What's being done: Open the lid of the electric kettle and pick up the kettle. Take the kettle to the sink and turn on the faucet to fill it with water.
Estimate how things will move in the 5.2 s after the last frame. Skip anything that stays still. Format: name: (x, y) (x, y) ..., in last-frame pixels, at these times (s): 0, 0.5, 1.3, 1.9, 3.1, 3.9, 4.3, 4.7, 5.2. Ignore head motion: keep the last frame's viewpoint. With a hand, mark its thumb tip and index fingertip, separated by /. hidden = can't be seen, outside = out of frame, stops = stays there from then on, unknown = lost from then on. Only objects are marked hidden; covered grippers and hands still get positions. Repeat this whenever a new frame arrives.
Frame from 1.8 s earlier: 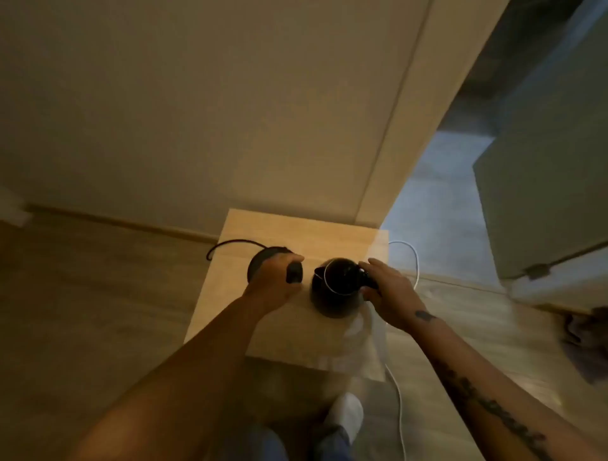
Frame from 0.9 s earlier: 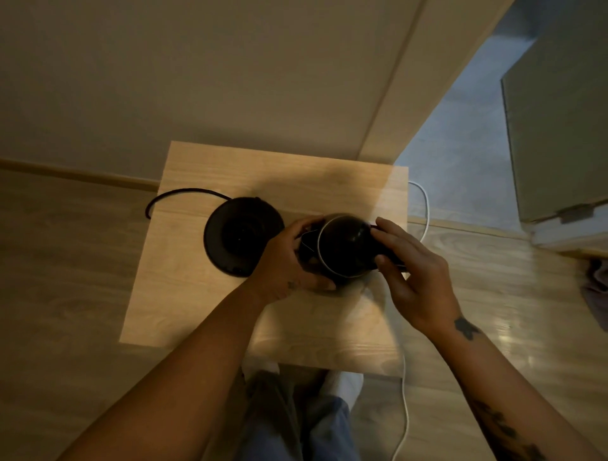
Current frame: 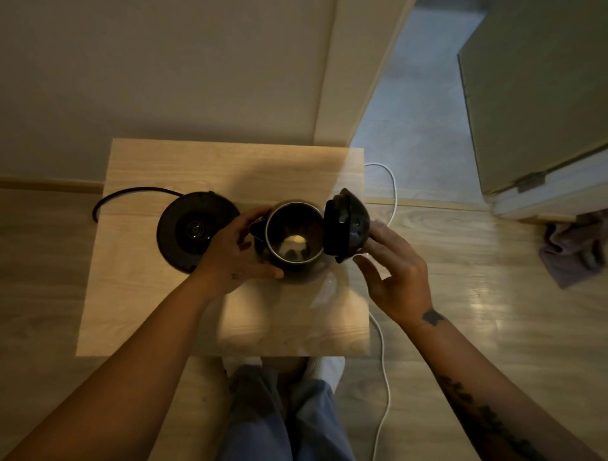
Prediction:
black electric kettle with hinged lid: (300, 239) (299, 240) (296, 237) (310, 200) hidden hidden hidden hidden outside
left hand: (286, 277)/(277, 210) (289, 282)/(277, 209) (280, 286)/(269, 233) (284, 272)/(274, 176) unknown
right hand: (355, 253)/(355, 229) (357, 263)/(361, 226) (367, 249)/(371, 227) (445, 218)/(455, 176) unknown

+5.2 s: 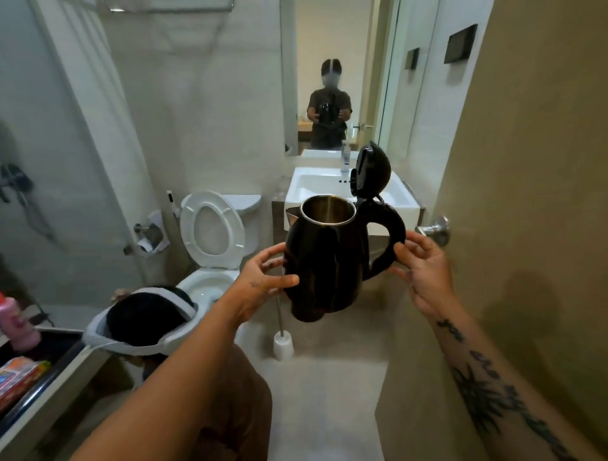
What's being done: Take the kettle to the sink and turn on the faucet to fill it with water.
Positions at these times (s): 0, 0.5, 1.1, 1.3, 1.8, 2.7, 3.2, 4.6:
black electric kettle with hinged lid: (327, 257) (337, 200) (326, 163) (323, 161) (330, 164) (346, 181) (344, 185) (345, 190)
left hand: (298, 280)/(290, 245) (318, 218)/(312, 193) (312, 175)/(309, 159) (311, 171)/(308, 158) (319, 174)/(315, 160) (340, 186)/(335, 183) (340, 190)/(334, 186) (334, 192)/(330, 183)
right hand: (395, 245)/(400, 233) (385, 192)/(389, 183) (361, 155)/(362, 151) (355, 152)/(356, 149) (358, 158)/(360, 153) (366, 170)/(366, 176) (363, 177)/(364, 181) (366, 185)/(366, 180)

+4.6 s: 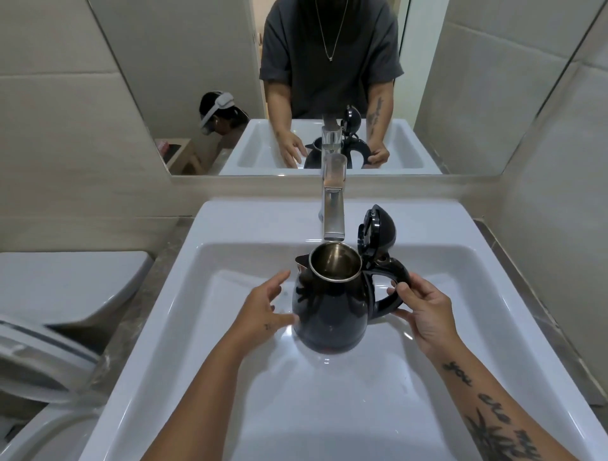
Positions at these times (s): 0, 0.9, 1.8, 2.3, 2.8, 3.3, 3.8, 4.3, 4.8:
left hand: (299, 318)/(289, 270) (345, 183)/(346, 156) (347, 174)/(343, 168) (309, 195)/(302, 170) (325, 322)/(304, 268) (322, 321)/(307, 276) stops

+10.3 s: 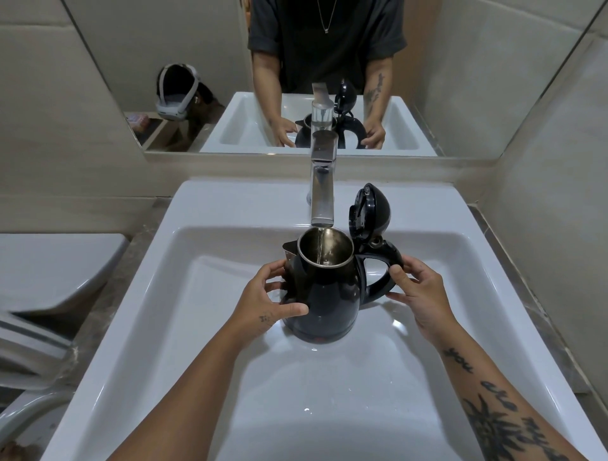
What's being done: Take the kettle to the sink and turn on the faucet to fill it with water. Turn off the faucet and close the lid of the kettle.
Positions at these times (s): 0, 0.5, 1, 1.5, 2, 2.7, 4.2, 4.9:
black electric kettle with hinged lid: (325, 287) (324, 286) (324, 286) (324, 286) (325, 286) (324, 287) (324, 289) (325, 300)
left hand: (310, 310)/(292, 261) (309, 308)/(292, 260) (310, 309)/(293, 260) (310, 308)/(294, 259) (310, 306)/(294, 258) (302, 304)/(286, 250) (332, 262)/(310, 189) (315, 321)/(303, 258)
right hand: (389, 265)/(387, 255) (389, 265)/(388, 255) (389, 265)/(387, 255) (389, 265)/(386, 255) (389, 264)/(385, 254) (390, 265)/(389, 252) (388, 264)/(386, 254) (395, 284)/(388, 270)

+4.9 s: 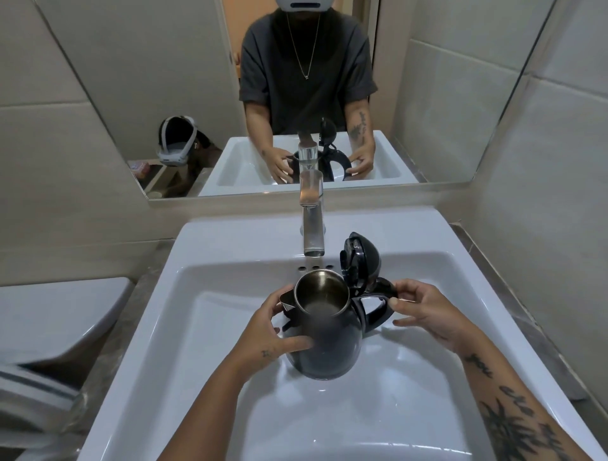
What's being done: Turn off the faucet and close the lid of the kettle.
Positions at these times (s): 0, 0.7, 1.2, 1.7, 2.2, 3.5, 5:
black electric kettle with hinged lid: (324, 325) (321, 335) (317, 336) (316, 335) (315, 334) (327, 334) (346, 342)
left hand: (315, 345)/(300, 286) (300, 338)/(298, 296) (300, 334)/(299, 294) (301, 333)/(300, 294) (301, 334)/(299, 293) (301, 371)/(299, 308) (311, 366)/(317, 313)
right hand: (388, 304)/(381, 292) (376, 287)/(374, 245) (319, 313)/(312, 274) (314, 315)/(311, 280) (311, 317)/(307, 283) (391, 331)/(387, 290) (427, 326)/(425, 304)

